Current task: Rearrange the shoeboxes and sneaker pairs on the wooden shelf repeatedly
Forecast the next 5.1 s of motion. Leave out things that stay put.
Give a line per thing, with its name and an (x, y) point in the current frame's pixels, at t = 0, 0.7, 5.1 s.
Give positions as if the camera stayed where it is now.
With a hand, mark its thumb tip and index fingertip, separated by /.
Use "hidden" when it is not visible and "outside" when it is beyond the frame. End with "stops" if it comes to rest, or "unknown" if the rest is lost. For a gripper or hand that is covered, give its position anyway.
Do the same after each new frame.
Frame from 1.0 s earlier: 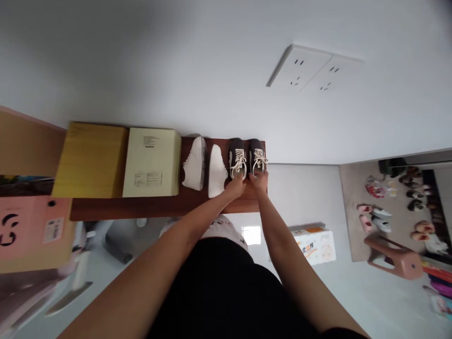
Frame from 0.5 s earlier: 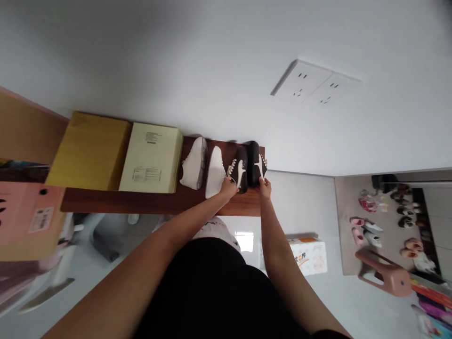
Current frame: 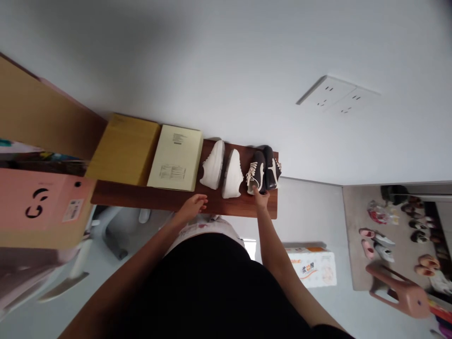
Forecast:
black sneaker with white laces: (256, 172) (235, 180) (235, 180)
left hand: (206, 202)/(207, 200) (90, 183)/(97, 179) (98, 170)/(95, 162)
right hand: (254, 187)/(261, 189) (175, 184)/(182, 182) (134, 178)/(152, 167)

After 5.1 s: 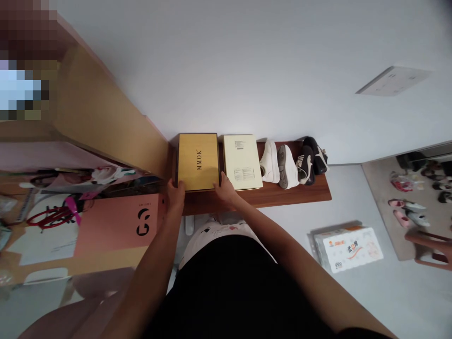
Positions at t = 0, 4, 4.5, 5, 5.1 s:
left hand: (181, 182)/(174, 177) (233, 193)/(230, 190) (232, 182)/(230, 182) (235, 188)/(224, 186) (236, 192)/(222, 189)
right hand: (214, 183)/(221, 172) (254, 186)/(253, 189) (252, 179)/(252, 182) (262, 182)/(262, 182) (271, 181)/(270, 180)

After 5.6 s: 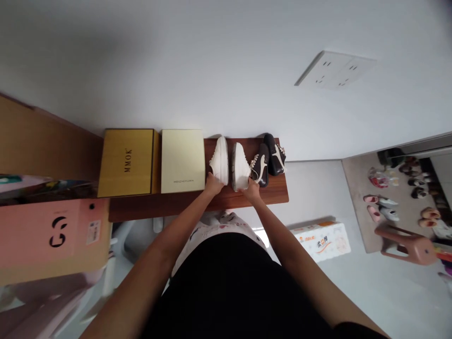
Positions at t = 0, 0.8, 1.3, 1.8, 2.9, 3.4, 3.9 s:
white sneaker: (240, 167) (240, 161) stops
black sneaker with white laces: (260, 165) (260, 165) (260, 165) (260, 165) (258, 161) (259, 154) (259, 154)
left hand: (223, 185)/(212, 172) (228, 181)/(227, 175) (229, 177)/(229, 174) (227, 178)/(228, 175) (267, 181)/(264, 179) (266, 175)/(264, 172) (266, 173)/(265, 171)
right hand: (241, 190)/(245, 181) (240, 187)/(240, 182) (236, 178)/(234, 176) (237, 175)/(234, 175) (274, 178)/(277, 174) (274, 174)/(274, 171) (274, 172)/(271, 172)

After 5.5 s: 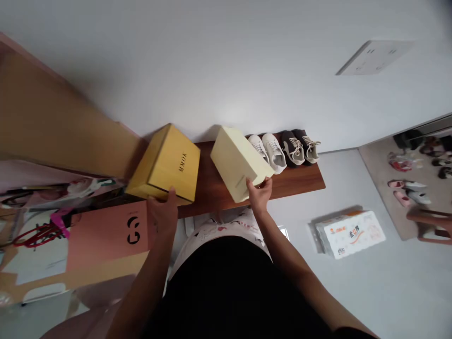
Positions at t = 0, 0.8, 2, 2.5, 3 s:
yellow shoebox: (168, 165) (191, 167) (194, 163) stops
cream shoebox: (240, 164) (233, 160) stops
white sneaker: (274, 153) (274, 153) (274, 150) (279, 161) (278, 159)
left hand: (174, 190)/(165, 190) (200, 202)/(206, 199) (271, 173)/(266, 167) (260, 164)/(264, 167) (259, 169)/(253, 167)
right hand: (247, 181)/(254, 181) (229, 195)/(226, 195) (275, 171)/(271, 168) (286, 169)/(286, 176) (286, 171)/(285, 175)

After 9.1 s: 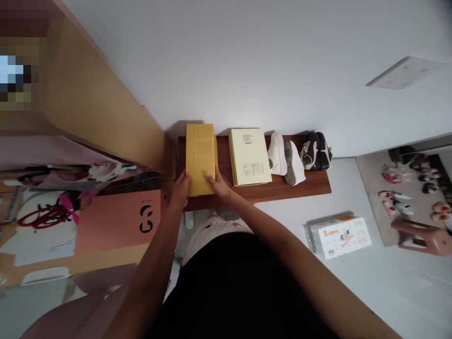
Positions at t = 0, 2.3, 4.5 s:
yellow shoebox: (201, 159) (203, 154) (209, 154)
left hand: (190, 174)/(191, 169) (185, 173)/(182, 169) (246, 171)/(241, 169)

